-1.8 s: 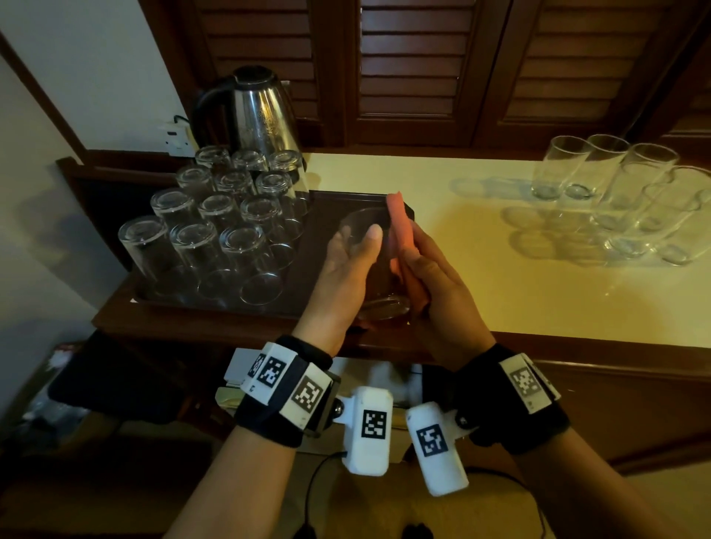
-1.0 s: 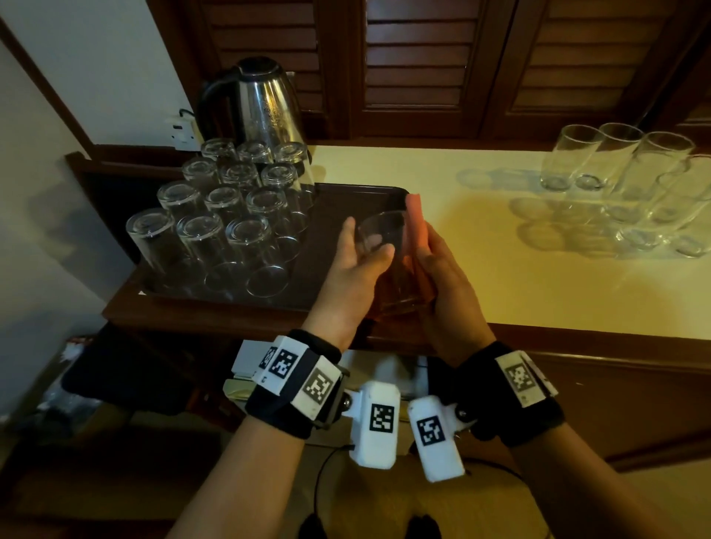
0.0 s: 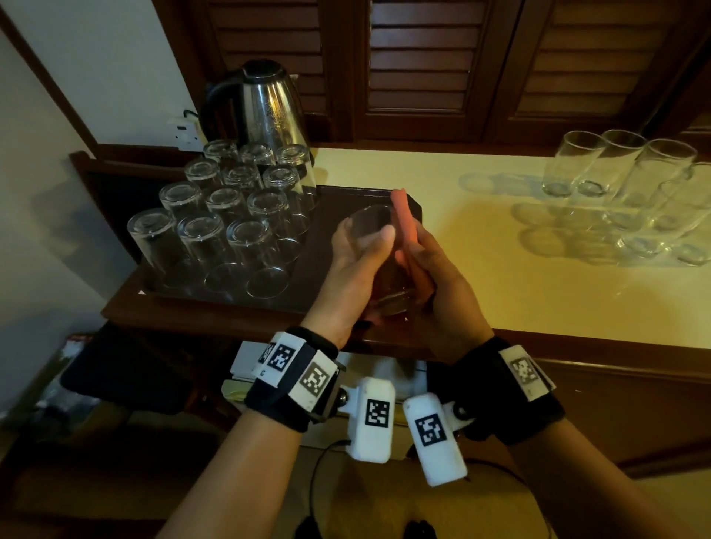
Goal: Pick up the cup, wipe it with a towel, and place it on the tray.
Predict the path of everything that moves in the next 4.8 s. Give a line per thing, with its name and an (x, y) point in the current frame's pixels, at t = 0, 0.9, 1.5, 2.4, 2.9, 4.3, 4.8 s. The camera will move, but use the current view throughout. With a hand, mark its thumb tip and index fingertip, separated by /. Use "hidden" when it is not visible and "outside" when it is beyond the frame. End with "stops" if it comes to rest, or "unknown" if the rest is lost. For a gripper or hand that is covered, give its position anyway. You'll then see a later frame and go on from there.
clear drinking glass: (383, 258) (391, 257) (398, 253) (404, 260) (396, 259) (416, 264) (407, 262)
red towel: (410, 247) (417, 250) (423, 245) (423, 241) (421, 245) (441, 285) (451, 263)
left hand: (396, 226)/(355, 211) (398, 221)/(369, 220) (393, 241)/(380, 220) (403, 234)/(396, 236) (414, 235)/(387, 232) (414, 270)/(384, 238) (417, 281)/(386, 237)
right hand: (407, 244)/(394, 218) (420, 243)/(402, 215) (424, 241)/(410, 215) (424, 244)/(422, 206) (421, 254)/(415, 219) (465, 256)/(433, 238) (453, 247)/(429, 257)

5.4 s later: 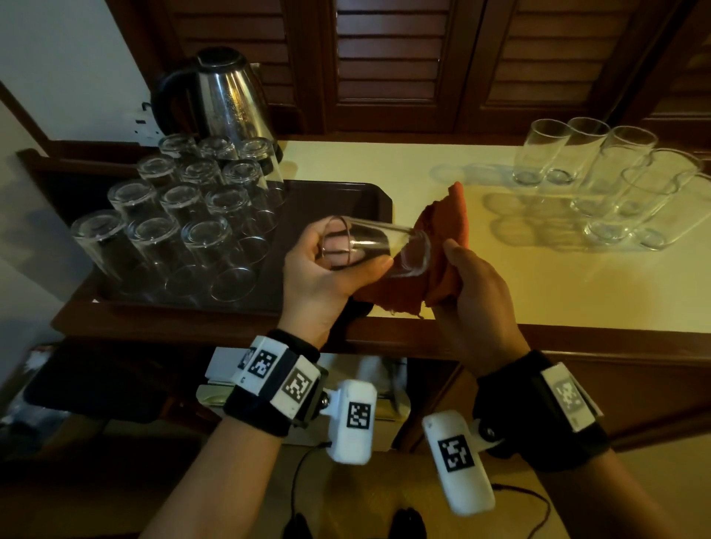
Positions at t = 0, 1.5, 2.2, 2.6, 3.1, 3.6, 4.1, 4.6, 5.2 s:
clear drinking glass: (380, 248) (365, 294) (360, 306) (362, 302) (369, 267) (374, 251) (364, 251) (360, 239) (379, 238)
red towel: (438, 253) (409, 232) (381, 282) (385, 284) (389, 264) (386, 255) (379, 252) (377, 242) (393, 240)
left hand: (390, 268)/(355, 224) (390, 288)/(381, 255) (405, 309)/(390, 262) (390, 289)/(389, 272) (352, 261)/(373, 245) (377, 290)/(358, 218) (366, 276)/(345, 218) (367, 264)/(340, 211) (387, 262)/(357, 217)
right hand: (445, 244)/(418, 259) (426, 212)/(418, 217) (398, 318)/(355, 297) (409, 293)/(381, 265) (383, 284)/(390, 252) (386, 282)/(381, 251) (379, 273)/(381, 253) (385, 265)/(385, 246) (397, 264)/(400, 246)

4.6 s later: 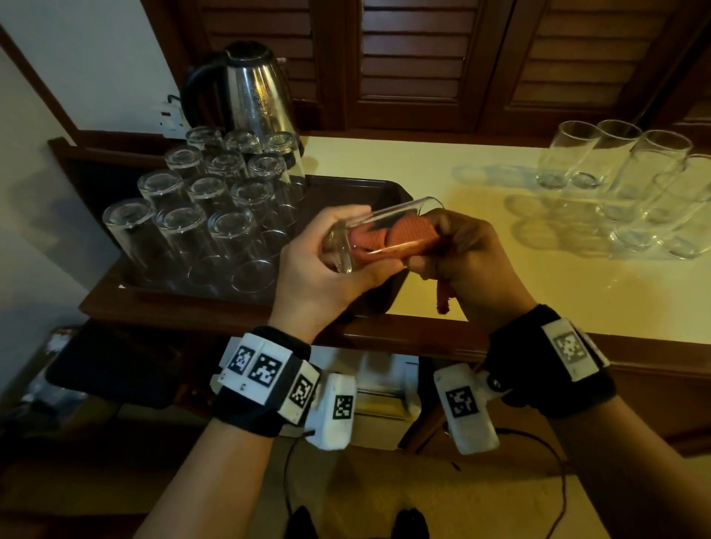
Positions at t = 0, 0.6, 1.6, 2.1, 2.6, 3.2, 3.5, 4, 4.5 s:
clear drinking glass: (387, 236) (406, 235) (389, 248) (384, 243) (387, 252) (385, 252) (385, 239) stops
red towel: (402, 239) (419, 238) (409, 248) (405, 248) (405, 254) (400, 254) (401, 247) stops
left hand: (394, 261)/(368, 207) (414, 260)/(383, 213) (395, 261)/(382, 251) (402, 272)/(375, 240) (392, 266)/(372, 229) (390, 286)/(374, 220) (383, 257)/(372, 222) (384, 261)/(368, 209) (393, 272)/(380, 206)
right hand: (409, 262)/(411, 244) (421, 263)/(426, 244) (405, 262)/(408, 247) (404, 264)/(407, 249) (408, 271)/(411, 257) (396, 271)/(405, 256) (397, 267)/(408, 251) (403, 254)/(403, 245) (404, 260)/(401, 244)

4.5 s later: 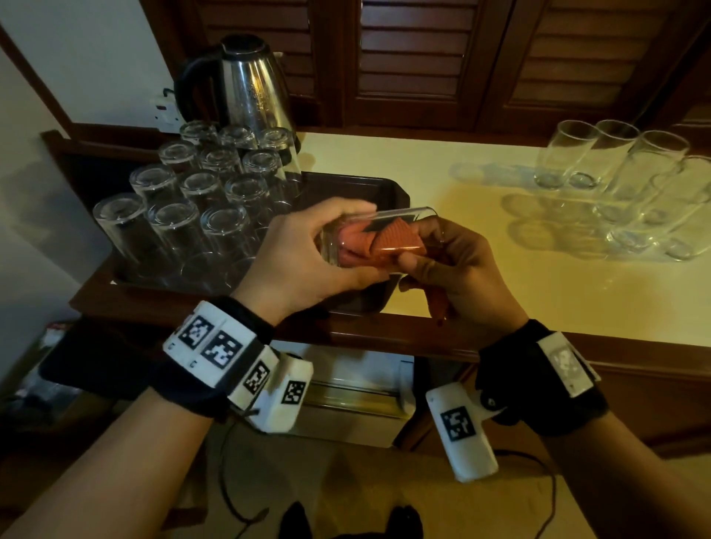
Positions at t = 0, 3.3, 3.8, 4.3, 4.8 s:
clear drinking glass: (380, 238) hidden hidden (321, 161) (321, 161)

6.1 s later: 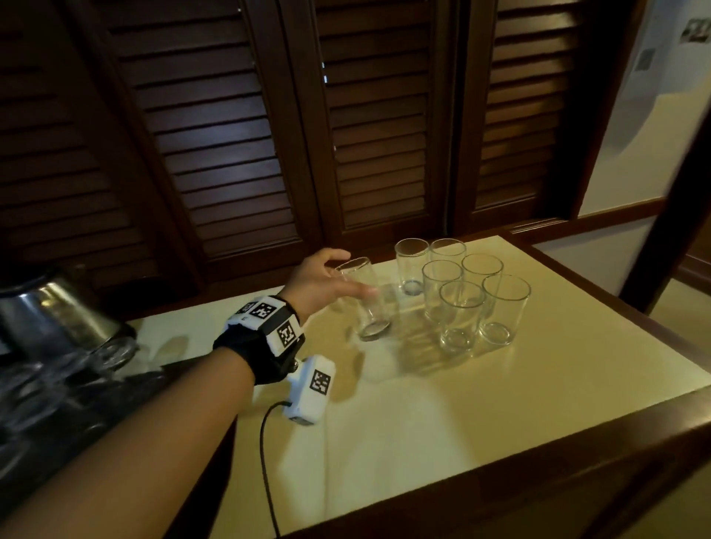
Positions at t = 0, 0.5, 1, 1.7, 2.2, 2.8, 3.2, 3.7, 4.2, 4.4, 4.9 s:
clear drinking glass: hidden (228, 417) (151, 471) (130, 493) (133, 480) (143, 459) (163, 448) (164, 445) (188, 441) (175, 444) (174, 432)
red towel: hidden (341, 442) (195, 461) (251, 450) (157, 457) (175, 451) (181, 449) (184, 453) (197, 455) (191, 457) (188, 442)

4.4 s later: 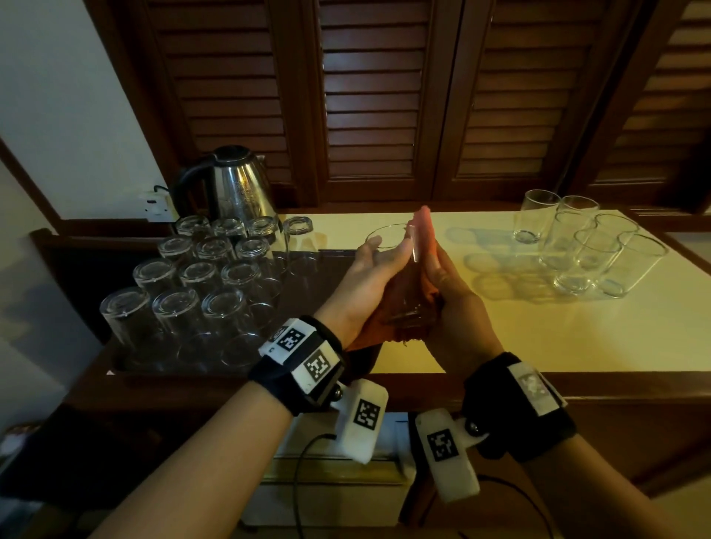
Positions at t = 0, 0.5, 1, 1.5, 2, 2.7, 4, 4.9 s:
clear drinking glass: (400, 275) (403, 265) (404, 269) (403, 263) (402, 258) (394, 192) (401, 216) (399, 230)
red towel: (414, 283) (415, 272) (408, 278) (404, 275) (411, 269) (407, 214) (409, 241) (413, 236)
left hand: (418, 243)/(385, 240) (411, 229)/(391, 231) (396, 235)/(405, 247) (394, 237)/(394, 243) (390, 238)/(367, 229) (398, 152)/(398, 164) (388, 191)/(389, 200) (403, 198)/(390, 207)
right hand: (427, 254)/(417, 222) (430, 235)/(414, 210) (431, 240)/(407, 225) (431, 237)/(411, 215) (426, 235)/(422, 203) (427, 170)/(409, 145) (428, 203)/(419, 169) (413, 210)/(426, 163)

